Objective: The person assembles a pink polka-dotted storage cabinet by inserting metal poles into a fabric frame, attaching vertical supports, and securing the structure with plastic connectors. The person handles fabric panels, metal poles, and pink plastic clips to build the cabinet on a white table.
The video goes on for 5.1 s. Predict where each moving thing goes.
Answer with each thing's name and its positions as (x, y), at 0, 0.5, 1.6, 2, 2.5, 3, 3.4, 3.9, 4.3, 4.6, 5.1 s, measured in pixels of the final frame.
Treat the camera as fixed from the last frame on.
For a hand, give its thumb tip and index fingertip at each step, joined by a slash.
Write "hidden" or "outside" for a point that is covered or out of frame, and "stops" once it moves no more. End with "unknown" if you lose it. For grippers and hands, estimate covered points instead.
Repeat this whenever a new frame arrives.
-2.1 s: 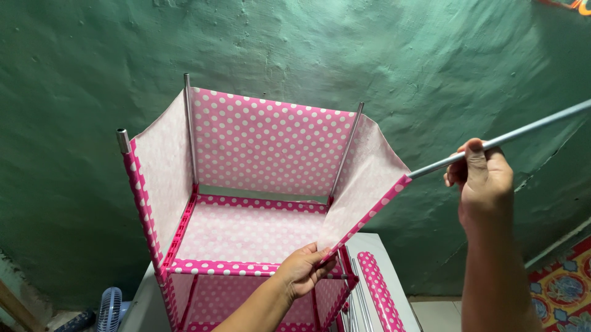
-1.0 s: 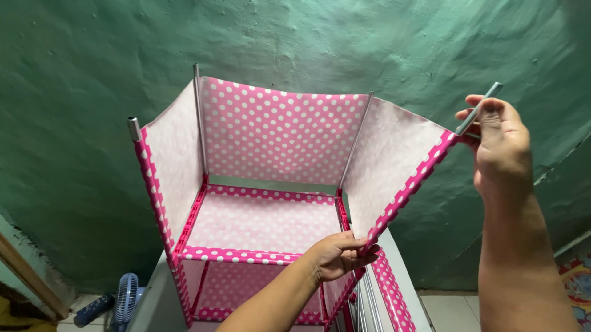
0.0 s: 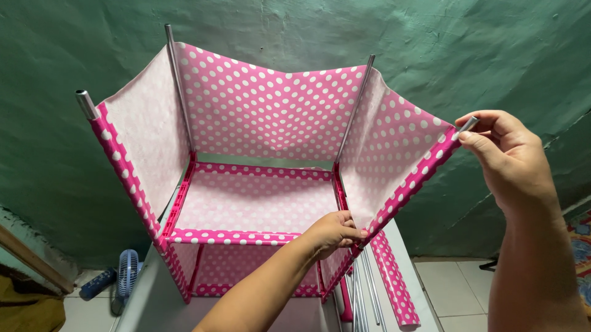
silver metal pole: (416, 181) (410, 178) (403, 183) (406, 182) (402, 176) (395, 187) (388, 195) (400, 188) (393, 200) (393, 186) (393, 186)
left hand: (366, 233)/(358, 226) (367, 233)/(356, 205) (373, 229)/(372, 219) (373, 229)/(370, 221) (389, 212)/(378, 176) (425, 142)/(426, 138) (427, 126)/(421, 104) (420, 105)/(405, 71) (467, 133)/(458, 81) (337, 212)/(332, 185) (255, 265)/(253, 242)
right hand: (463, 133)/(460, 122) (445, 134)/(443, 124) (367, 102)/(359, 97) (366, 102)/(368, 104) (373, 80)/(379, 88) (367, 104)/(356, 93) (400, 49)/(396, 57) (376, 108)/(380, 87) (387, 93)/(385, 86) (479, 86)/(467, 83) (386, 253)/(393, 240)

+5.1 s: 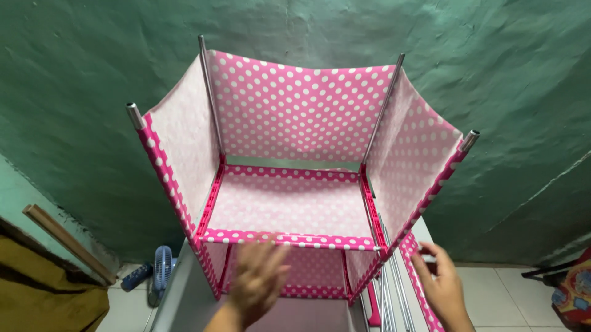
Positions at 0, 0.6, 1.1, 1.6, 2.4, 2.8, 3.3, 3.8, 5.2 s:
pink plastic connector bar: hidden hidden (374, 258) (397, 250) (473, 97) (453, 88) (456, 69) (442, 72) (436, 88)
left hand: (281, 270)/(279, 249) (215, 286)/(203, 271) (234, 304)/(202, 280) (285, 325)/(278, 304) (363, 106)/(362, 86) (384, 81)/(380, 55) (391, 69)/(394, 48) (393, 53)/(402, 46) (408, 36)/(401, 53)
right hand: (414, 262)/(421, 248) (392, 310)/(396, 305) (377, 277)/(383, 271) (412, 273)/(407, 268) (535, 128)/(529, 124) (519, 104)/(513, 103) (515, 79)/(512, 82) (489, 88)/(489, 89) (464, 110)/(461, 110)

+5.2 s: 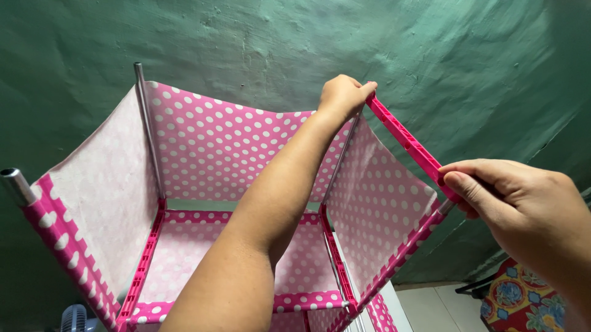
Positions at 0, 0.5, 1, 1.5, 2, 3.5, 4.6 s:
pink plastic connector bar: (409, 143) (410, 142) (410, 142) (410, 141) (411, 141) (427, 147) (433, 146)
left hand: (375, 83)/(366, 99) (374, 87)/(369, 103) (365, 105)/(365, 93) (366, 101)/(367, 90) (364, 105)/(373, 89) (373, 113)/(378, 103) (376, 90)/(376, 80)
right hand: (452, 179)/(444, 175) (454, 173)/(447, 170) (456, 175)/(450, 175) (456, 177)/(455, 177) (457, 177)/(453, 179) (420, 146)/(394, 117) (417, 147)/(389, 118)

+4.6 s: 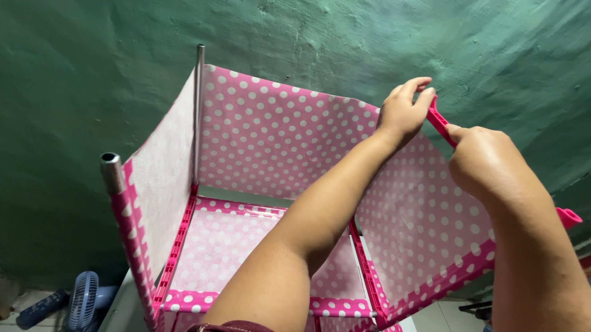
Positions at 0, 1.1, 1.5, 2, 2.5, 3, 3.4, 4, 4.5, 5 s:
pink plastic connector bar: (482, 159) (470, 165) (474, 171) (447, 149) (461, 161) (494, 176) (507, 205) (458, 163) (448, 146) (461, 166)
left hand: (425, 95)/(426, 86) (433, 93)/(437, 89) (476, 186)/(481, 174) (470, 184)/(468, 174) (474, 182)/(474, 173) (471, 180)/(470, 174) (476, 220)/(490, 177) (472, 228)/(485, 205) (456, 225)/(483, 203) (458, 230)/(436, 167)
right hand: (471, 157)/(442, 125) (441, 149)/(442, 157) (441, 60)/(425, 62) (373, 68)/(365, 89) (400, 45)/(383, 64) (483, 155)/(437, 134) (501, 107)/(469, 100) (389, 49)/(382, 85) (382, 68)/(394, 109) (434, 80)/(434, 105)

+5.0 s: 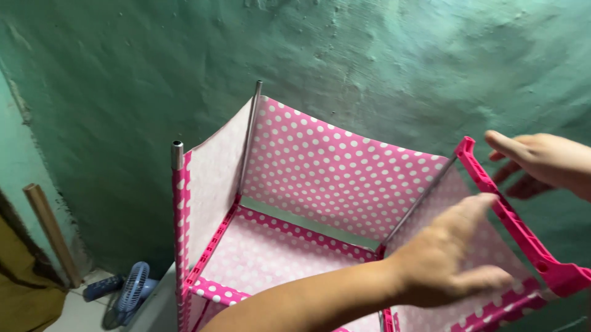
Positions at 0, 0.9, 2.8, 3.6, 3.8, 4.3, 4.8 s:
silver metal pole: (494, 319) outside (525, 318) (504, 317) stops
pink plastic connector bar: (510, 217) (521, 231) (547, 210) stops
left hand: (503, 281)/(483, 215) outside/(501, 331) (482, 330)/(471, 319) outside/(362, 320) outside/(347, 322) (320, 331)/(334, 322) outside/(340, 327)
right hand: (495, 136)/(496, 160) (575, 257)/(574, 297) (498, 121)/(482, 102) outside outside outside outside

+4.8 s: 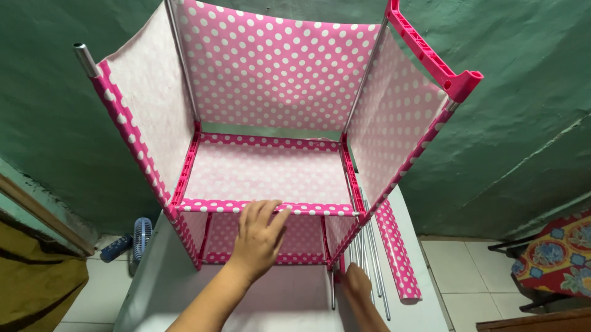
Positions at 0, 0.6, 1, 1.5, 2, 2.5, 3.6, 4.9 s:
pink plastic connector bar: (343, 263) (426, 233) (267, 265) outside outside outside (130, 10) (95, 11)
left hand: (284, 229)/(287, 211) (315, 256)/(315, 223) (287, 267)/(285, 235) (77, 136)/outside (66, 100)/(22, 52) (65, 98)/(25, 55) (56, 98)/(2, 49) (44, 85)/outside
right hand: (338, 271)/(350, 273) (403, 285)/(401, 272) (315, 286)/(306, 260) (170, 21)/(165, 6) outside outside (122, 8)/outside (120, 9)/outside

